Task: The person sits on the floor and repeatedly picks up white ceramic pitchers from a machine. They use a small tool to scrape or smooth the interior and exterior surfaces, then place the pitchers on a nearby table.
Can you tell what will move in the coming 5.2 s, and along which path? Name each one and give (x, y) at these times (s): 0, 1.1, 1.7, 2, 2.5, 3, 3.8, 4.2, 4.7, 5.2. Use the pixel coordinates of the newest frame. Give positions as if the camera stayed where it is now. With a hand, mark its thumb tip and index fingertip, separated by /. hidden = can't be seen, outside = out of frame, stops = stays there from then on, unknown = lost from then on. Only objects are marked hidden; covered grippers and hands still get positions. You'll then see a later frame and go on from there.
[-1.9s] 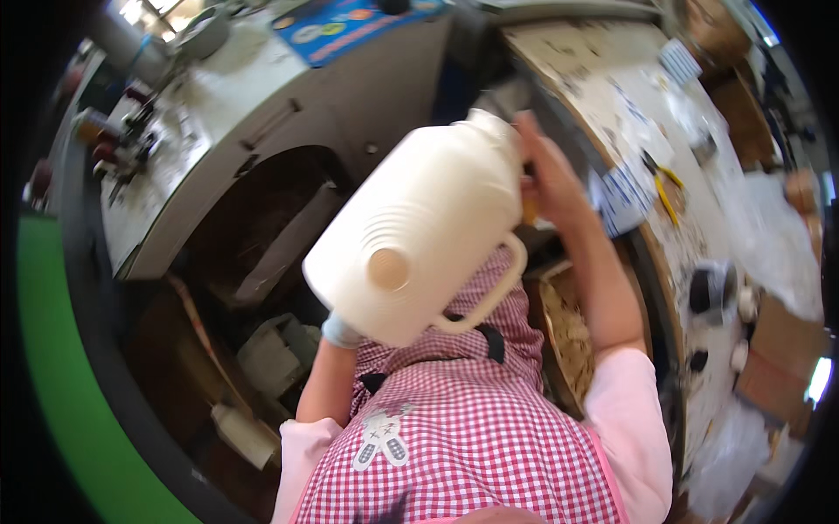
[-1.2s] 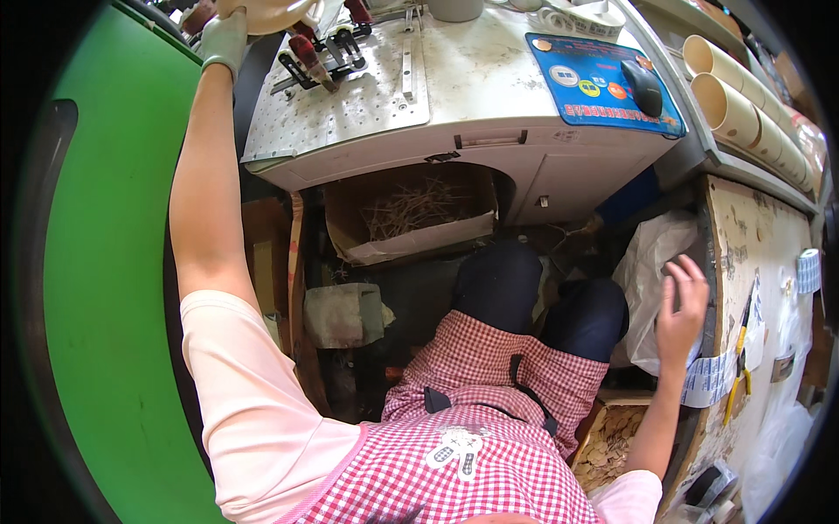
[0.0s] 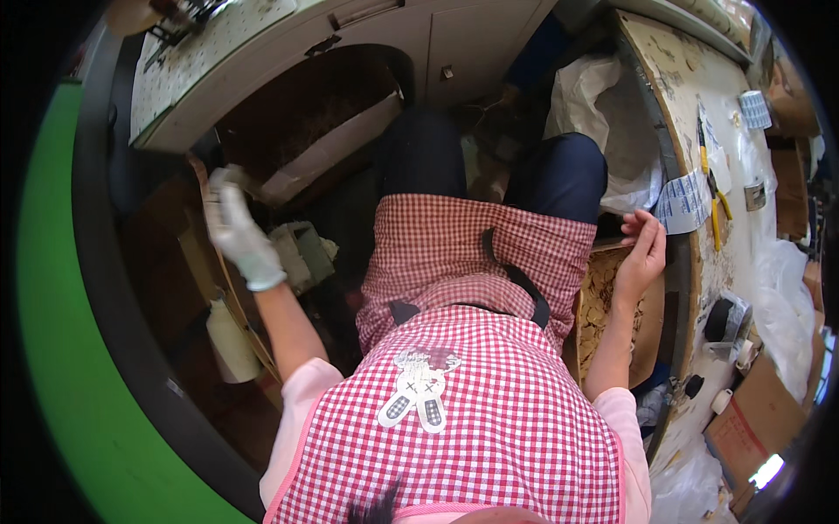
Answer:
cream pitcher with handle: (231, 343) (216, 343) (538, 260) (505, 248) (393, 228) (370, 233) (301, 159) (332, 92) (433, 119) (450, 93)
yellow and black utility knife: (703, 149) (703, 149) (703, 149) (693, 133) (532, 163) (462, 228) (497, 252) (676, 150) (703, 149) (703, 149)
left hand: (226, 191)/(223, 174) (212, 302)/(204, 304) (359, 242)/(372, 206) (437, 279)/(407, 243) (409, 275)/(389, 235) (448, 280)/(446, 262) (357, 185)/(322, 154) (319, 148)/(265, 122) (302, 151)/(249, 129) (334, 142)/(262, 110)
right hand: (652, 221)/(637, 211) (546, 172)/(537, 179) (574, 175)/(583, 152) (689, 138)/(696, 138) (564, 197)/(545, 185) (453, 235)/(477, 238) (483, 215)/(495, 269) (680, 144)/(670, 145) (628, 144)/(624, 143) (612, 145)/(614, 148)

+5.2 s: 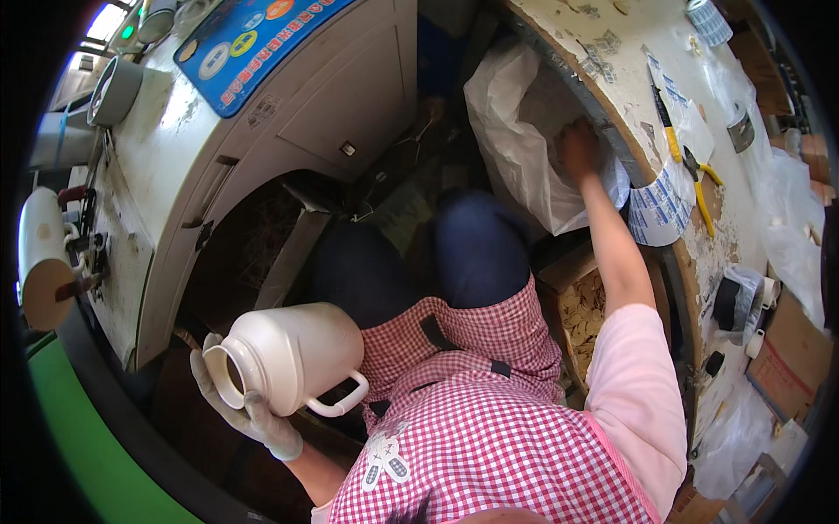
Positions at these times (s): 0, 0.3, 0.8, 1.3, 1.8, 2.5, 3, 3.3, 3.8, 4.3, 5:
cream pitcher with handle: (46, 258) (46, 258) (46, 258) (46, 258) (46, 258) (46, 258) (46, 258) (46, 258) hidden hidden outside
cream pitcher with handle: (288, 356) (296, 386) (327, 408) (338, 406) (337, 404) (346, 407) (384, 330) (429, 302) (426, 309) (438, 256) (453, 238)
translucent white sealing ring: hidden (510, 205) (343, 436) (368, 419) hidden hidden hidden hidden hidden hidden hidden
left hand: (249, 398)/(193, 351) (339, 406)/(219, 367) (385, 412)/(298, 406) (409, 412)/(343, 407) (407, 410)/(339, 408) (402, 409)/(324, 401) (330, 374)/(341, 314) (387, 345)/(406, 294) (384, 356)/(406, 296) (388, 314)/(411, 263) (402, 299)/(426, 266)
right hand: (563, 130)/(566, 131) (517, 220)/(516, 202) (379, 445)/(337, 440) (404, 426)/(384, 426) (389, 418)/(367, 411) (377, 439)/(377, 414) (459, 314)/(453, 272) (113, 258)/(142, 205) unknown

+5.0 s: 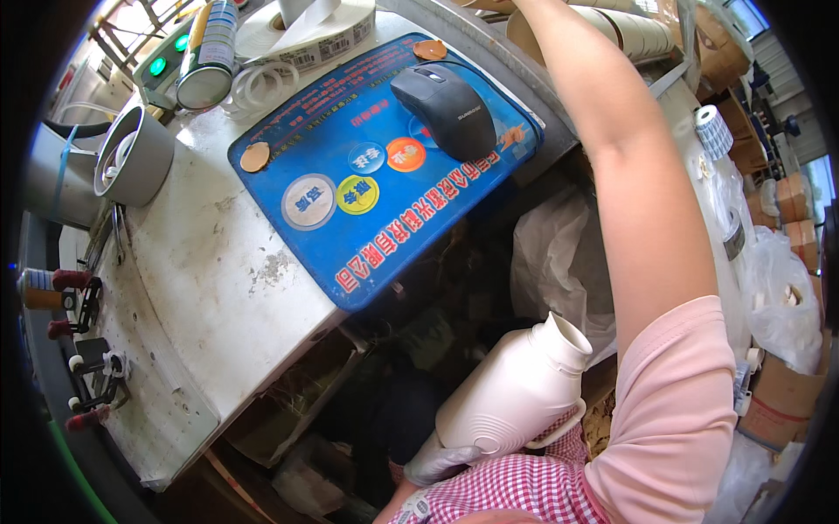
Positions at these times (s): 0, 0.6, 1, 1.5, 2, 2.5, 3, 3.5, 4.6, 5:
cream pitcher with handle: (514, 390) (512, 387) (509, 394) (476, 394) (479, 455) (492, 460) (479, 450) (469, 448) (477, 470) (477, 470)
yellow and black utility knife: (686, 272) (686, 272) (686, 272) (686, 272) (686, 272) (686, 272) (686, 272) (686, 272) (667, 212) (588, 451)
small round tan disc: hidden hidden hidden hidden hidden (527, 476) (499, 477) (480, 465) (470, 485) (471, 487)
left hand: (477, 449)/(483, 411) (480, 448)/(478, 409) (479, 449)/(481, 406) (439, 444)/(435, 410) (456, 498)/(456, 472) (487, 494)/(483, 466) (487, 487)/(477, 466) (479, 482)/(461, 464) (476, 495)/(457, 464) (478, 496)/(460, 464)
right hand: outside outside outside (637, 378)/(631, 382) (586, 364)/(590, 360) (541, 476)/(530, 464) (501, 477)/(507, 473) (486, 468)/(499, 443) (664, 205)/(665, 193) (574, 443)/(556, 433)

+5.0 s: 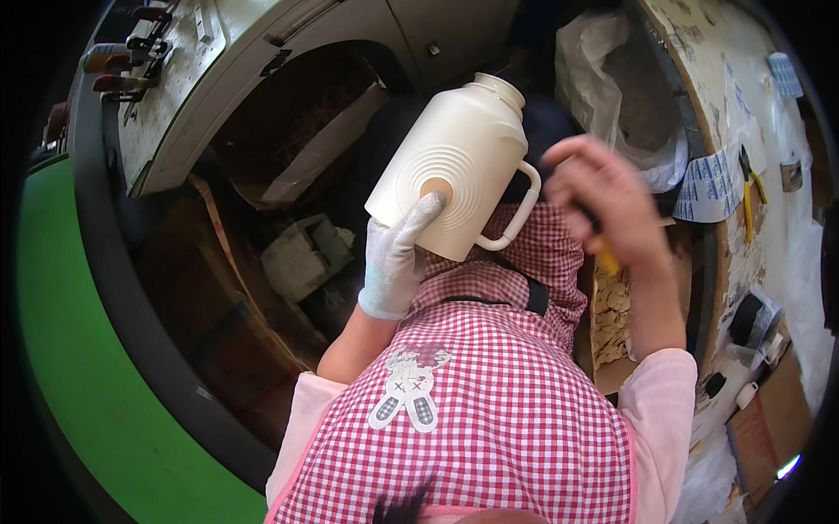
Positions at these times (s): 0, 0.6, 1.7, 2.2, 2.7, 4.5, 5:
cream pitcher with handle: (448, 168) (436, 170) (449, 181) (446, 176) (446, 188) (442, 201) (454, 191)
yellow and black utility knife: (594, 233) (489, 191) (477, 233) (476, 234) (538, 212) (501, 243) (545, 233)
small round tan disc: (437, 193) (427, 196) (429, 202) (430, 199) (434, 217) (466, 211) (492, 204)
left hand: (439, 196)/(433, 165) (436, 206)/(422, 175) (438, 232)/(442, 202) (425, 233)/(435, 203) (440, 229)/(435, 197) (450, 237)/(455, 210) (486, 225)/(490, 231)
right hand: (574, 172)/(555, 164) (476, 197)/(466, 188) (477, 243)/(457, 203) (481, 246)/(459, 207) (521, 227)/(513, 189) (497, 254)/(472, 218) (518, 259)/(497, 213)

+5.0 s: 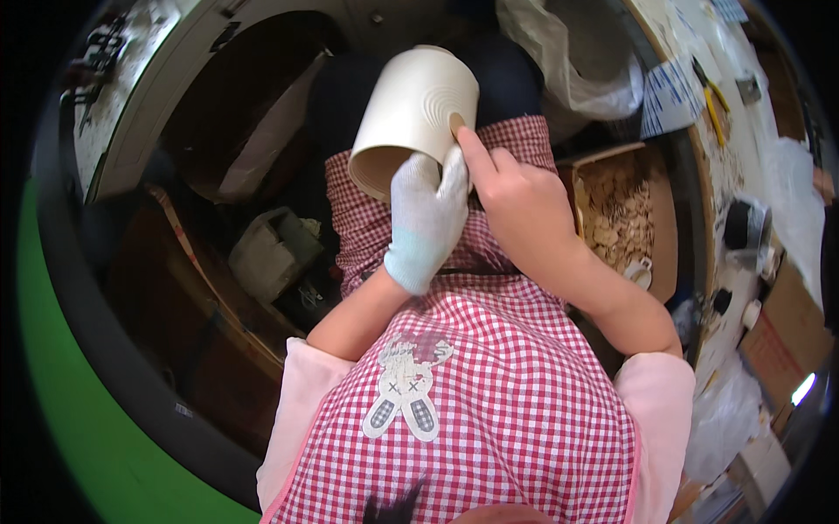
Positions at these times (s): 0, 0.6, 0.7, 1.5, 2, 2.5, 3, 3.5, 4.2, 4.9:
cream pitcher with handle: (416, 121) (446, 113) (445, 108) (259, 38) hidden hidden hidden hidden hidden hidden
yellow and black utility knife: (518, 144) (566, 128) (564, 127) (673, 19) (684, 45) stops
small round tan disc: (458, 124) (414, 151) (410, 149) (293, 70) hidden hidden hidden hidden hidden hidden
left hand: (455, 144)/(460, 156) (401, 159)/(398, 143) (399, 153)/(393, 136) (208, 130)/(191, 113) unknown
right hand: (497, 180)/(465, 131) (571, 57)/(537, 50) (563, 65)/(539, 46) outside outside (540, 44)/(531, 27) (519, 54)/(511, 39) (567, 128)/(565, 110) (514, 92)/(513, 79) (544, 88)/(544, 79)

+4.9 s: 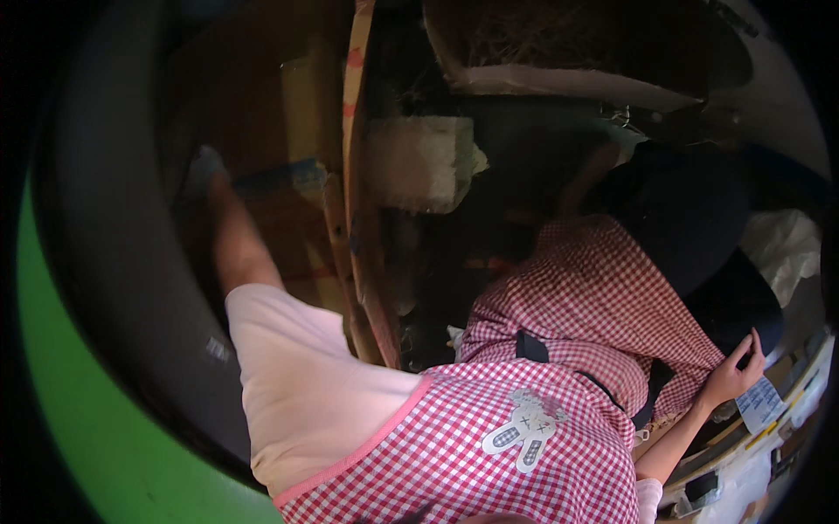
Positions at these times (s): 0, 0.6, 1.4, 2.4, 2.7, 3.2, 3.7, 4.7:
cream pitcher with handle: hidden (234, 186) (291, 147) (706, 407) (736, 333) (735, 311) (717, 307) (756, 310)
left hand: (205, 148)/(188, 160) (220, 163)/(209, 166) (277, 160)/(285, 149) (729, 379)/(754, 357) (780, 284)/(773, 260) (776, 263)/(767, 243) (773, 252)/(760, 233) (788, 266)/(770, 239)
right hand: (750, 337)/(754, 330) (745, 317)/(749, 311) (733, 303)/(736, 298) unknown

